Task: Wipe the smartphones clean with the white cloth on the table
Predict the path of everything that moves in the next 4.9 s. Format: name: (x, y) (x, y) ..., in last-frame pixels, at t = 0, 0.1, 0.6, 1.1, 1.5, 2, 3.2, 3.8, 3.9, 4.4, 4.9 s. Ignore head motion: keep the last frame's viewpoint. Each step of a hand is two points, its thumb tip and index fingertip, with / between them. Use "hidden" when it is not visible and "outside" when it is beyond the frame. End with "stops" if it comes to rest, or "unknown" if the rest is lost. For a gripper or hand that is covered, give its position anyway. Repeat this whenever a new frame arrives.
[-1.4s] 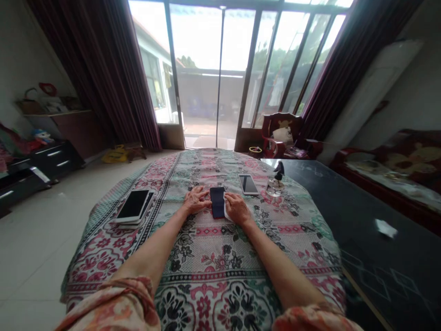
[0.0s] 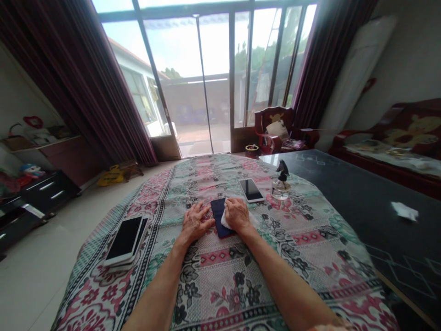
white cloth: (226, 219) (225, 218) (225, 215) (217, 214) (218, 212) (220, 216) (218, 214) (220, 210) (222, 209) (221, 211) (228, 200)
left hand: (212, 220)/(209, 207) (212, 220)/(210, 208) (212, 220)/(212, 209) (211, 220)/(208, 207) (212, 221)/(208, 207) (210, 221)/(210, 208) (212, 223)/(210, 208) (213, 224)/(210, 209) (212, 223)/(211, 210) (212, 233)/(214, 211) (217, 235)/(228, 212)
right hand: (227, 207)/(224, 204) (226, 208)/(224, 203) (226, 206)/(222, 204) (218, 207)/(215, 206) (219, 205)/(216, 204) (224, 206)/(222, 206) (221, 204)/(216, 200) (221, 203)/(217, 203) (224, 202)/(220, 201) (222, 201)/(217, 198) (232, 194)/(227, 191)

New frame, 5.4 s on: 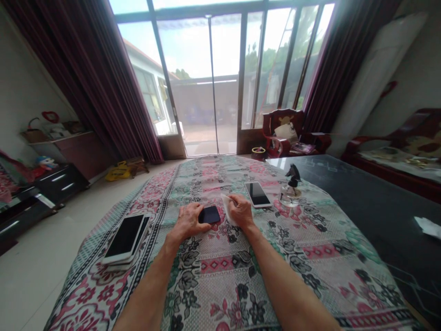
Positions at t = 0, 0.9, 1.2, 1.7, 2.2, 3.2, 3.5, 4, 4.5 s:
white cloth: (228, 209) (222, 219) (224, 225) (224, 223) (224, 223) (225, 223) (226, 225) stops
right hand: (232, 202)/(227, 198) (219, 212)/(216, 212) (219, 216)/(216, 216) (220, 215)/(216, 215) (220, 214)/(215, 215) (220, 212)/(214, 212) (222, 214)/(216, 216) (224, 210)/(219, 209) (224, 211)/(221, 214)

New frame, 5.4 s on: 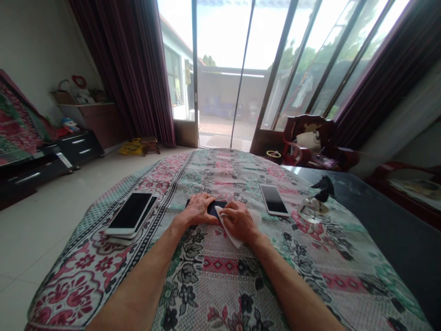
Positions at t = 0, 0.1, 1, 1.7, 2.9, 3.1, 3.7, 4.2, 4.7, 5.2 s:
white cloth: (229, 230) (231, 229) (237, 223) (234, 227) (237, 228) (231, 226) (235, 224) (227, 226) (221, 230) (234, 223)
left hand: (218, 223)/(217, 203) (218, 222)/(217, 203) (218, 223)/(217, 203) (219, 230)/(223, 207) (203, 207)/(207, 190) (208, 217)/(207, 193) (209, 222)/(208, 195) stops
right hand: (226, 214)/(220, 214) (225, 214)/(221, 217) (239, 205)/(234, 204) (234, 209)/(228, 207) (235, 209)/(231, 210) (231, 206)/(225, 206) (229, 207)/(228, 212) (221, 211)/(220, 210) (210, 212)/(206, 213) (228, 205)/(225, 204)

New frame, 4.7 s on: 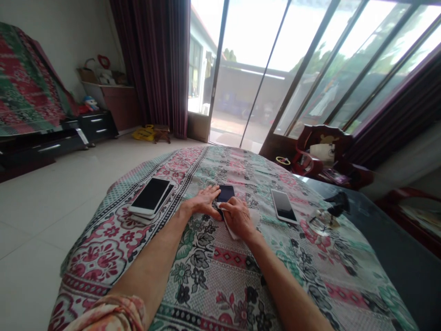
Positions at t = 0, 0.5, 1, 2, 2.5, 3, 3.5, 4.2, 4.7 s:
dark blue smartphone with red edge: (225, 200) (228, 202) (226, 202) (228, 206) (226, 213) (225, 214) (227, 214) stops
white cloth: (232, 226) (244, 221) (232, 219) (238, 216) (238, 217) (233, 223) (241, 216) (238, 214) (233, 216)
left hand: (221, 219)/(222, 190) (221, 220)/(222, 191) (221, 219)/(222, 191) (225, 200)/(222, 185) (219, 197)/(225, 187) (219, 199)/(226, 190) stops
right hand: (223, 208)/(219, 208) (241, 204)/(237, 203) (230, 202)/(226, 202) (241, 199)/(237, 200) (242, 200)/(238, 200) (231, 206)/(227, 207) (244, 201)/(241, 202) (241, 201)/(238, 201) (233, 202)/(230, 200)

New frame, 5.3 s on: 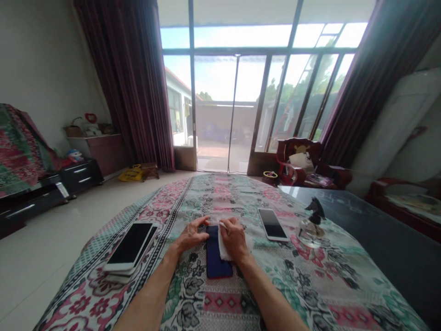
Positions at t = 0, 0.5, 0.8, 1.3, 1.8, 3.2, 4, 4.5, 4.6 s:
white cloth: (223, 245) (220, 245) (224, 242) (224, 245) (227, 244) (235, 256) (217, 247) (226, 265) (230, 255)
right hand: (223, 226)/(219, 222) (218, 228)/(214, 227) (223, 226)/(221, 228) (222, 228)/(218, 227) (226, 226)/(221, 225) (234, 237)/(230, 239) (213, 232)/(211, 233) (221, 243)/(215, 245) (228, 236)/(222, 237)

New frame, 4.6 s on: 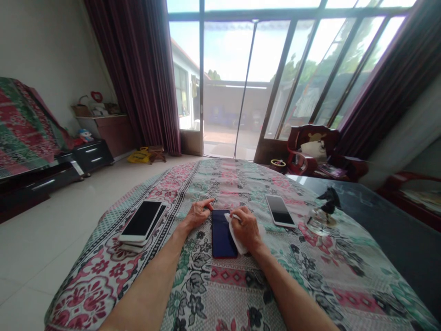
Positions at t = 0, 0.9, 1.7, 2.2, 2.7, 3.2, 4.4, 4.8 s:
dark blue smartphone with red edge: (223, 234) (225, 233) (217, 219) (214, 216) (211, 217) (211, 217) (209, 219) (206, 220)
white cloth: (236, 236) (242, 214) (241, 224) (242, 225) (239, 227) (238, 227) (236, 228) (236, 235)
left hand: (207, 211)/(215, 200) (236, 233)/(222, 205) (224, 230)/(229, 203) (219, 225)/(224, 199) (219, 222)/(222, 197) (220, 221)/(222, 196) (213, 223)/(222, 198) (211, 220)/(220, 197)
right hand: (235, 219)/(229, 219) (246, 216)/(239, 206) (244, 214)/(238, 210) (238, 208)/(234, 206) (234, 210)/(229, 210) (234, 211)/(230, 213) (234, 209)/(229, 205) (231, 212)/(225, 208)

